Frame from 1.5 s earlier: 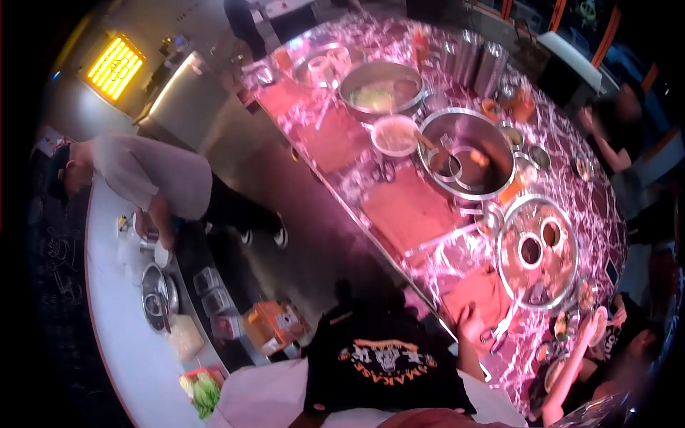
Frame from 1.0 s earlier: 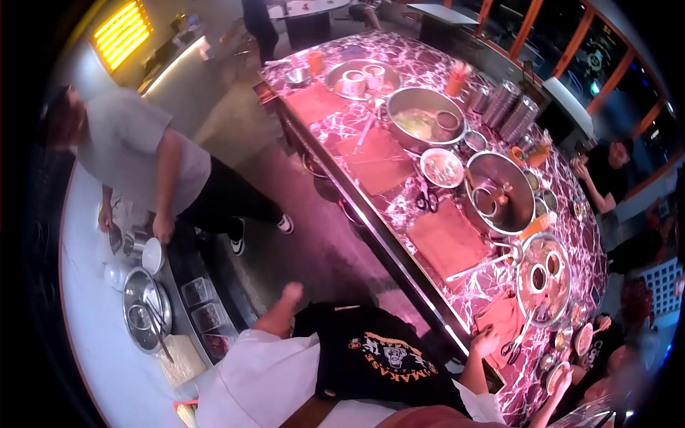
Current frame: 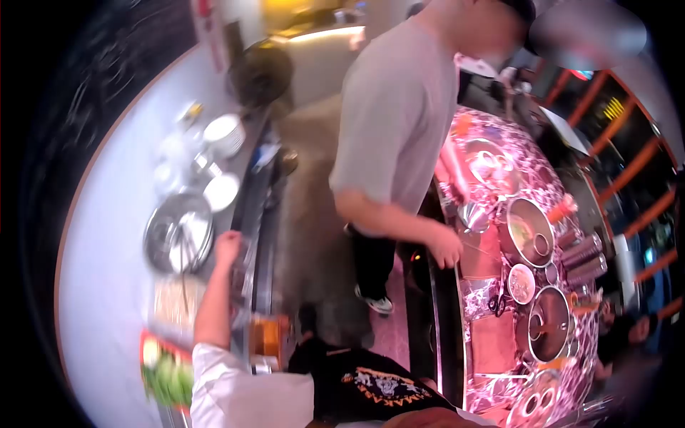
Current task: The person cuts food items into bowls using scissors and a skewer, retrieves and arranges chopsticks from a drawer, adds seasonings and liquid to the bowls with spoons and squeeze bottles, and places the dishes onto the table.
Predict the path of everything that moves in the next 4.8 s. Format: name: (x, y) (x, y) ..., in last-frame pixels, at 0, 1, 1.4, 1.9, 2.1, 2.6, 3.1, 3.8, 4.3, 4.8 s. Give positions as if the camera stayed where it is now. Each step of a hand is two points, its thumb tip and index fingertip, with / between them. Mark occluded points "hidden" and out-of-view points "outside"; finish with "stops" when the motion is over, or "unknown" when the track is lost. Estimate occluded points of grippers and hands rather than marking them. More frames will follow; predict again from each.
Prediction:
small steel bowl: (203, 166) (208, 161) (211, 161) (249, 172) (297, 192) (358, 157) (409, 146) (451, 167) stops
orange plastic cup: (463, 125) (463, 125) (463, 125) (463, 125) (463, 125) (463, 125) (463, 125) (463, 125) (487, 127) (488, 130)
left hand: (239, 234)/(240, 236) (208, 171)/(208, 170) (206, 166)/(205, 167) (234, 166)/(237, 171) (282, 187)/(283, 190) (340, 148)/(345, 147) (367, 115)/(371, 117) (459, 125)/(462, 122) (489, 130)/(495, 124) (467, 119)/(469, 118)
right hand: (413, 387)/(414, 386) (359, 331)/(360, 334) (349, 330)/(351, 334) (324, 253)/(328, 256) (320, 204)/(316, 212) (362, 175)/(359, 176) (403, 153)/(402, 152) (447, 172)/(441, 170) stops

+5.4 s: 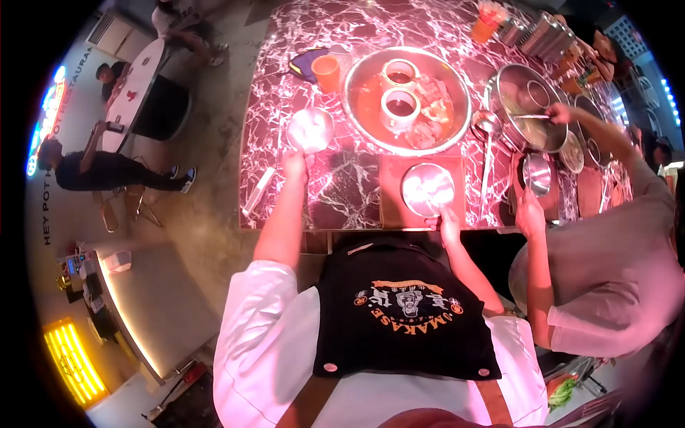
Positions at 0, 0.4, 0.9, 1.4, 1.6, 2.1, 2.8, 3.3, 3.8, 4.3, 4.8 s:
metal skewer: hidden hidden hidden hidden hidden hidden (611, 190) (607, 235) (540, 291) (440, 341) (402, 272)
left hand: (300, 147)/(300, 150) (371, 202)/(373, 203) (406, 252)/(407, 251) (457, 315)/(457, 309) (513, 339)/(511, 334) (585, 277)/(582, 277) (610, 193)/(608, 189) (606, 243)/(606, 236) (510, 352)/(505, 354) (450, 348)/(449, 348) (400, 285)/(398, 282)
right hand: (442, 204)/(436, 207) (431, 205)/(427, 204) (456, 266)/(447, 276) (448, 335)/(446, 334) (473, 353)/(470, 353) (517, 357)/(513, 359) (628, 220)/(631, 216) (623, 209)/(625, 201) (628, 220)/(631, 216) (581, 277)/(586, 269) (553, 248)/(554, 245)

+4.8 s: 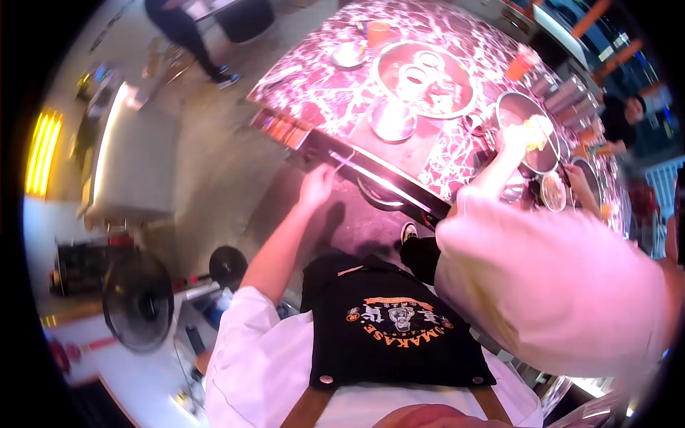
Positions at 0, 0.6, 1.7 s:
metal skewer: (341, 164) hidden (446, 90)
left hand: (333, 173)/(333, 174) (446, 84)/(444, 85) (437, 93)/(441, 95)
right hand: (497, 223)/(499, 222) (440, 270)/(447, 266) (414, 248)/(429, 235)

